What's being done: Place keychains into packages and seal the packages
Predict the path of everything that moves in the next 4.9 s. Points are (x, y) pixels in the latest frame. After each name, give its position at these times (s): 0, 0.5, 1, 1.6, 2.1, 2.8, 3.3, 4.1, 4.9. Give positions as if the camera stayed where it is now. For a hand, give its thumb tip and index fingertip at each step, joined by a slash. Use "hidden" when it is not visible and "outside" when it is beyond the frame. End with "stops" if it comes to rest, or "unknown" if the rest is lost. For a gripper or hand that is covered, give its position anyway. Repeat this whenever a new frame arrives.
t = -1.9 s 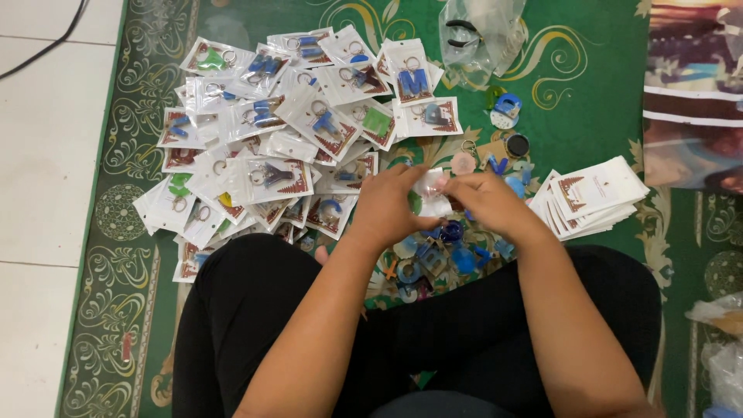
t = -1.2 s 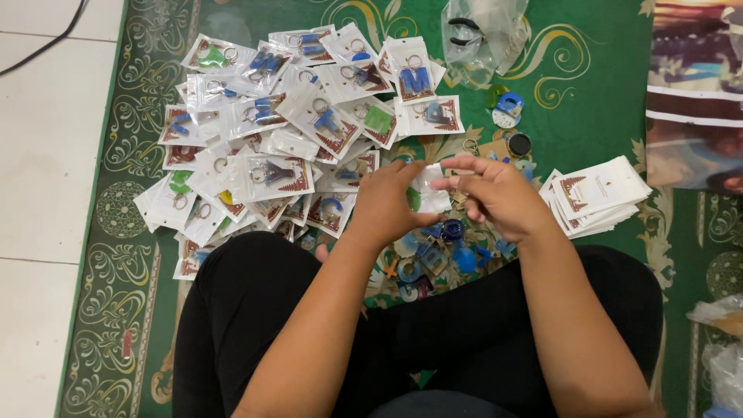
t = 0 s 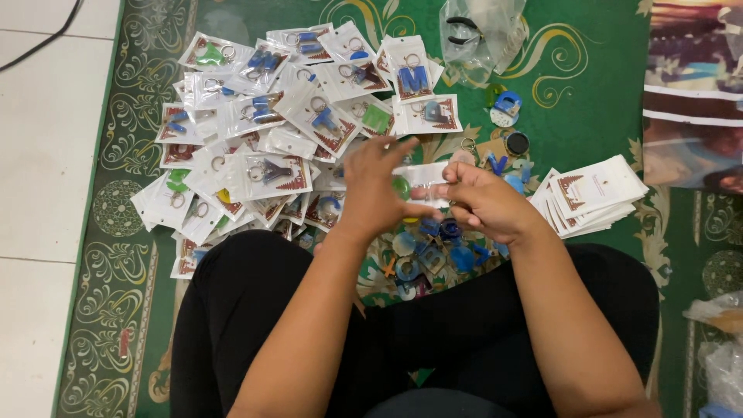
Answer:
green letter C keychain: (401, 187) (402, 160) (393, 158) (396, 147) (399, 153) (403, 152) (428, 194) (428, 200) (385, 148)
white zip package with clear front: (420, 186) (418, 161) (413, 159) (413, 145) (417, 156) (418, 148) (436, 176) (430, 182) (384, 134)
left hand: (438, 217)/(417, 142) (379, 153)/(384, 142) (383, 152)/(382, 137) (383, 144)/(375, 128) (382, 149)/(376, 134) (390, 151)/(382, 137) (433, 171)/(421, 155) (408, 159)/(414, 162) (375, 140)/(347, 135)
right hand: (439, 187)/(445, 177) (454, 181)/(466, 169) (435, 208)/(418, 185) (465, 161)/(458, 146) (448, 166)/(436, 169) (467, 149)/(454, 149) (448, 158)/(452, 152) (447, 157)/(453, 159) (452, 170)/(453, 167)

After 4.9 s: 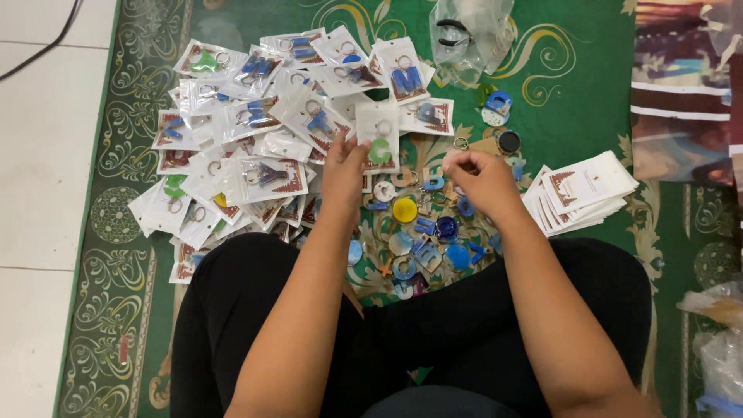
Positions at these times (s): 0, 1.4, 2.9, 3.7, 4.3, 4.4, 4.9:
white zip package with clear front: hidden (609, 183) (438, 203) (447, 231) (410, 194) (403, 183) (402, 174)
stack of empty white packages: (580, 194) (580, 194) (580, 194) (580, 194) (573, 196) (572, 191) (569, 160)
left hand: (368, 143)/(340, 138) (343, 143)/(343, 136) (424, 224)/(412, 234) (443, 264)/(451, 203) (419, 228)/(405, 174) (412, 211)/(394, 159) (414, 201)/(392, 152)
right hand: (445, 171)/(446, 167) (631, 183)/(645, 193) (433, 224)/(439, 222) (454, 225)/(448, 220) (533, 212)/(568, 163) (531, 228)/(573, 169) (546, 212)/(583, 194)

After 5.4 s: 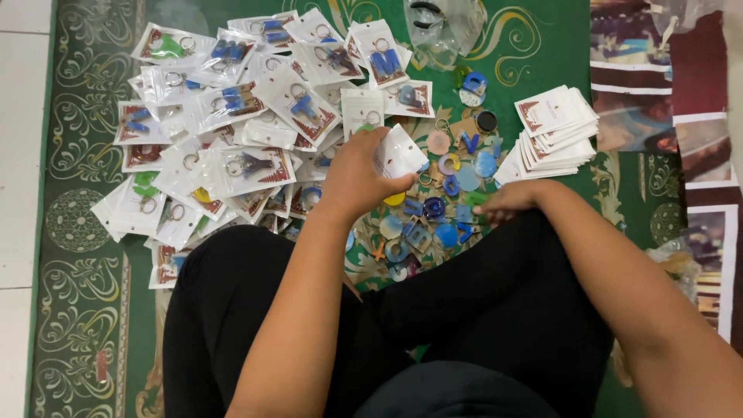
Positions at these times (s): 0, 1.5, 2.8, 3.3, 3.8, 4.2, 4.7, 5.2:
white zip package with clear front: (399, 153) (391, 150) (390, 148) (373, 138) (374, 138) (375, 138) (375, 139) (381, 141)
yellow round keychain: (395, 197) (395, 197) (395, 197) (395, 197) (395, 197) (395, 197) (382, 187) (424, 136)
green letter keychain: (477, 201) (423, 197) stops
blue letter V keychain: (470, 143) (458, 147) hidden (459, 171) (459, 171) (459, 171) (459, 171) hidden
left hand: (414, 178)/(387, 132) (408, 171)/(378, 128) (405, 171)/(374, 128) (389, 158)/(351, 120) (390, 156)/(353, 120) (391, 155)/(355, 119) (392, 156)/(355, 120) (398, 160)/(369, 117)
right hand: (474, 209)/(486, 224) (427, 165)/(453, 135) (443, 150)/(449, 144) (396, 182)/(399, 161) (406, 174)/(408, 151) (376, 201)/(390, 179) (376, 195)/(391, 180) (428, 141)/(433, 136)

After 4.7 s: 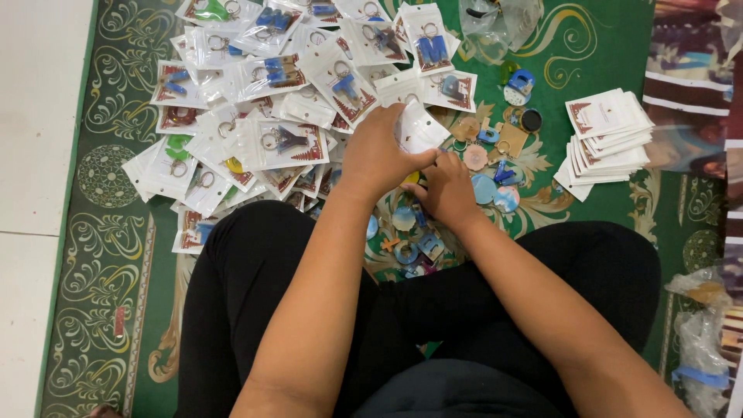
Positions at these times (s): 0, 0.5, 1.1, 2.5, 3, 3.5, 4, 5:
white zip package with clear front: (420, 129) (426, 132) (436, 153) (451, 168) stops
yellow round keychain: (412, 179) (473, 130) (487, 133) (462, 163) (463, 165) (465, 164) hidden hidden
left hand: (436, 149)/(401, 107) (442, 154)/(417, 106) (445, 177)/(433, 128) (451, 195)/(447, 144) (454, 198)/(456, 146) (456, 199)/(455, 146) (458, 200)/(459, 147) (455, 199)/(459, 141)
right hand: (406, 186)/(423, 173) (472, 137)/(478, 133) (480, 145)/(477, 133) (467, 166)/(449, 167) (478, 179)/(452, 168) (479, 170)/(451, 157) (469, 180)/(442, 166) (462, 158)/(440, 162)

